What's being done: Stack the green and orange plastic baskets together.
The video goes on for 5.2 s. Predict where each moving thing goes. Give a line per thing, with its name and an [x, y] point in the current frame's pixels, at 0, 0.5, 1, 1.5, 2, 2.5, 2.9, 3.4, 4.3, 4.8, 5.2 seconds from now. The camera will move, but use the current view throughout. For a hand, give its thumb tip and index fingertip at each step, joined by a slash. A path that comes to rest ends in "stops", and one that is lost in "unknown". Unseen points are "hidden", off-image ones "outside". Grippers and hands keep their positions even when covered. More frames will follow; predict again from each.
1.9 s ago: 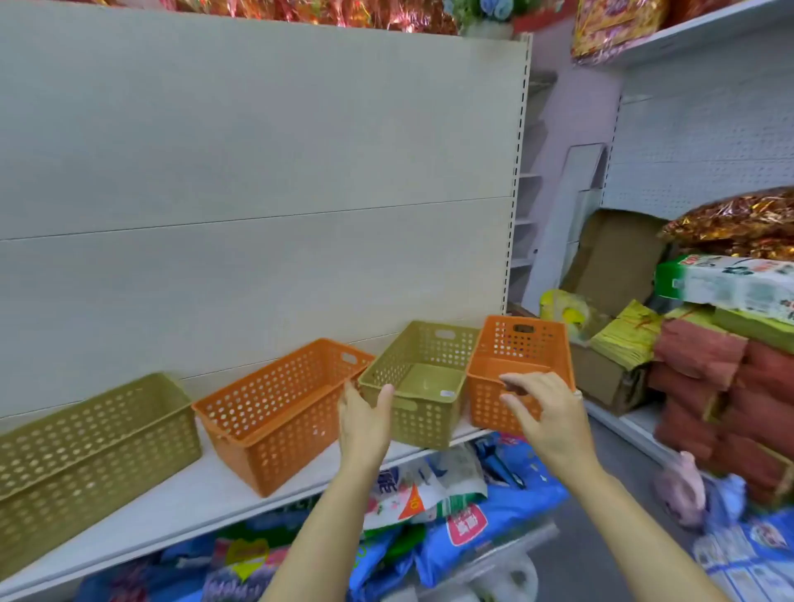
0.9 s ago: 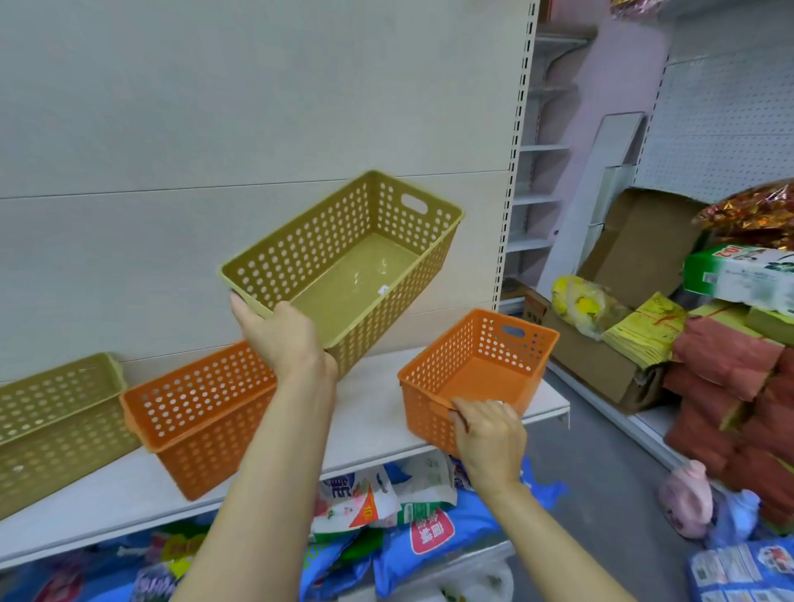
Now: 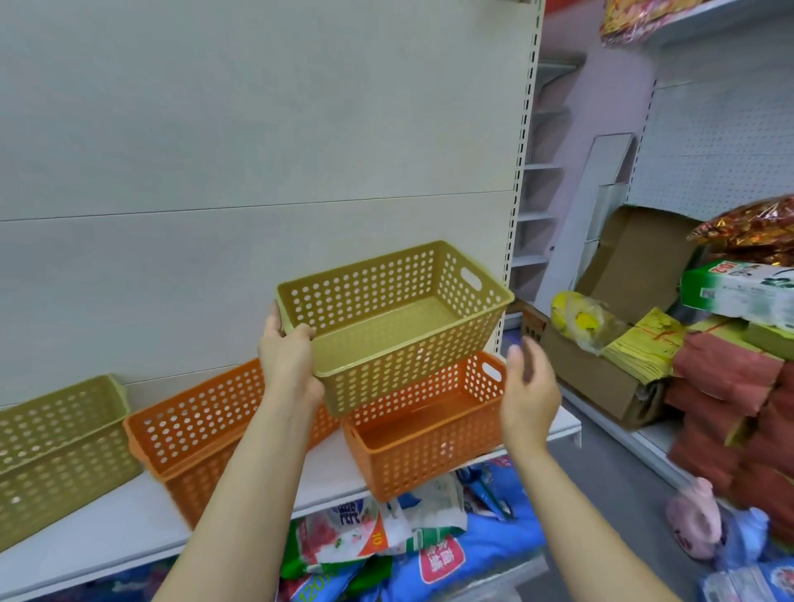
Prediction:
green perforated plastic basket: [395, 323] [443, 364] [435, 378] [440, 380] [441, 379] [430, 395] stops
orange perforated plastic basket: [205, 434] [205, 434] [205, 434] [205, 434] [205, 434] [248, 424] [217, 412] [143, 395] [178, 358] [384, 320] [405, 345]
left hand: [314, 335]/[283, 298] [389, 359]/[373, 333] [401, 422]/[340, 379] [393, 429]/[353, 387] [288, 423]/[237, 407] [151, 458]/[111, 446] [73, 466]/[40, 440] outside unknown
right hand: [516, 347]/[521, 335] [532, 334]/[533, 327] [521, 368]/[522, 357] [519, 377]/[524, 362] [513, 377]/[520, 357] [416, 400]/[427, 362] [297, 408]/[320, 368] [271, 378]/[279, 343] [306, 373]/[324, 341] [513, 330]/[524, 306] unknown

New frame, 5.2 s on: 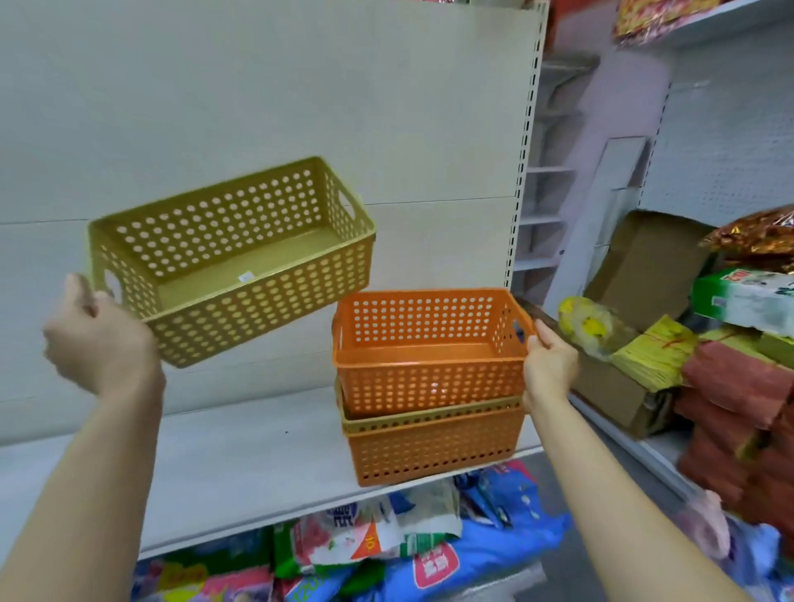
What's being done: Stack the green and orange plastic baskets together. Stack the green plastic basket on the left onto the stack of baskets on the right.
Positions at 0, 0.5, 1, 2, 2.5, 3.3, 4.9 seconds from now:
orange perforated plastic basket: [397, 354] [421, 378] [422, 393] stops
green perforated plastic basket: hidden [396, 279] [427, 343] [425, 353] stops

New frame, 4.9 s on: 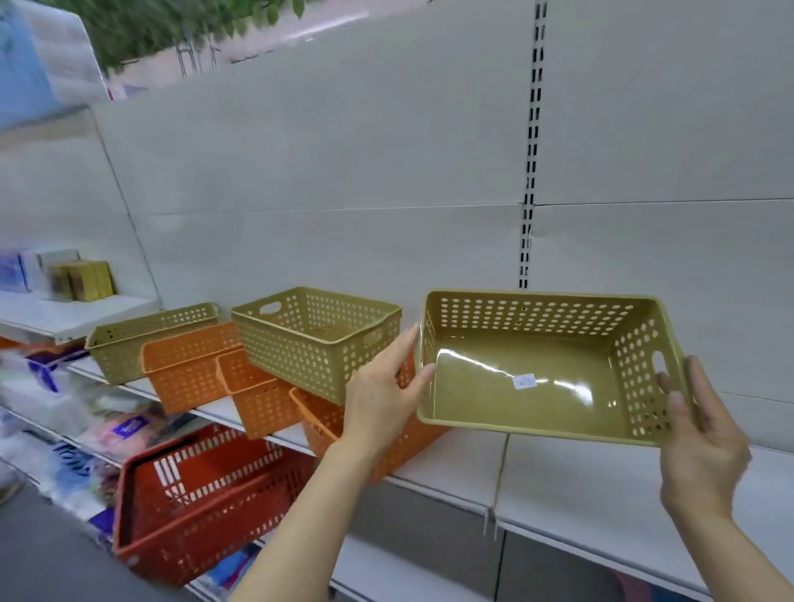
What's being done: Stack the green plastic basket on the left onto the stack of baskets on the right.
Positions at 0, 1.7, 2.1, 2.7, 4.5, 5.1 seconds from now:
green perforated plastic basket: [546, 366] hidden hidden outside outside outside
green perforated plastic basket: [318, 338] hidden hidden [529, 332] outside outside

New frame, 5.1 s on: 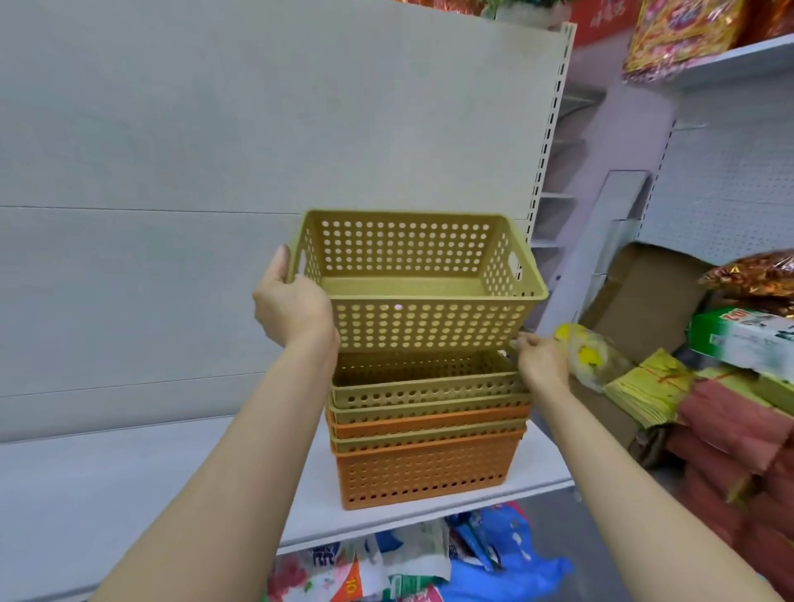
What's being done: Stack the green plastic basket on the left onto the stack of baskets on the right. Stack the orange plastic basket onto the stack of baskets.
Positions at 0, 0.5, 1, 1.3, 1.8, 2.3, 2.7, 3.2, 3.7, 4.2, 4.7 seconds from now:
green perforated plastic basket: [416, 279] [428, 344] [420, 349] stops
left hand: [292, 282]/[277, 251] [375, 337]/[363, 315] [355, 358]/[336, 332] [342, 373]/[305, 338] [90, 509]/[75, 447] outside unknown
right hand: [520, 330]/[509, 335] [541, 314]/[525, 313] [528, 342]/[519, 335] [501, 345]/[519, 332] [227, 461]/[244, 421] outside outside outside outside outside outside

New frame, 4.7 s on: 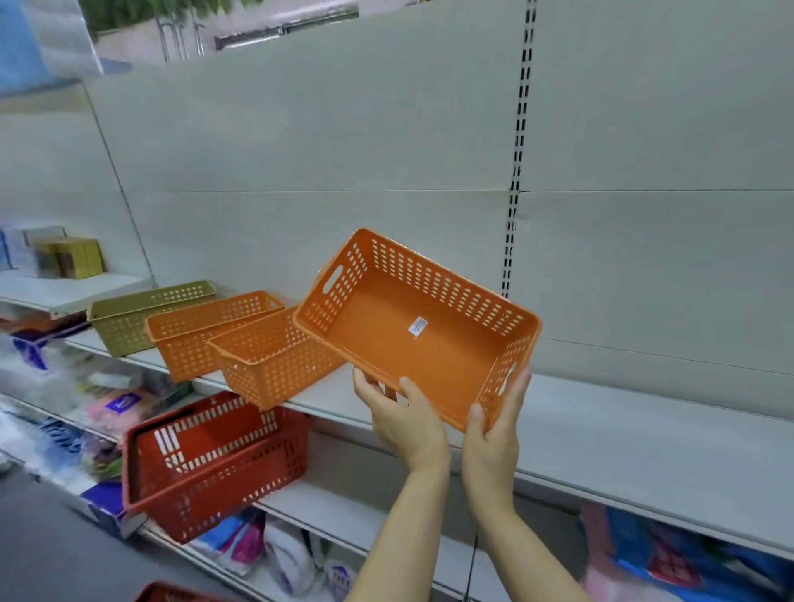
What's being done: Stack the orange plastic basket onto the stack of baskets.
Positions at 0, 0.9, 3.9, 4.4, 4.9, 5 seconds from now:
orange perforated plastic basket: [418, 329] [399, 328] hidden hidden outside outside
orange perforated plastic basket: [273, 357] [274, 354] hidden hidden outside outside
left hand: [399, 380]/[361, 356] [237, 331]/[208, 332] unknown
right hand: [480, 395]/[529, 359] [457, 361]/[477, 325] unknown

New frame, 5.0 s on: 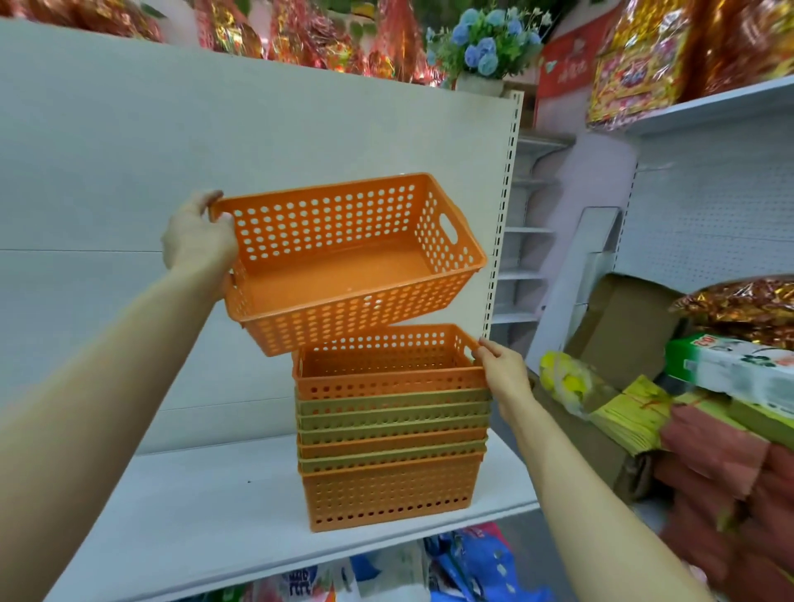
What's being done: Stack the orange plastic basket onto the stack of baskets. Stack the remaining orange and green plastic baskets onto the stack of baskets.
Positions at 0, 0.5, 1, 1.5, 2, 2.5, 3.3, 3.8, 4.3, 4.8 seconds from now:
orange perforated plastic basket: [390, 364] [392, 385] [392, 385] [392, 385] [392, 385] [392, 385] hidden hidden hidden hidden
orange perforated plastic basket: [350, 263] [397, 325] [390, 333] [393, 349] [386, 351] [386, 351] hidden hidden hidden hidden
left hand: [226, 216]/[218, 189] [315, 266]/[306, 254] [328, 322]/[298, 305] [335, 344]/[322, 339] [324, 395]/[281, 348] outside unknown
right hand: [483, 346]/[480, 339] [508, 301]/[502, 294] [497, 321]/[488, 324] [490, 328]/[475, 333] [445, 358]/[465, 335] [58, 520]/[87, 474] outside outside outside outside

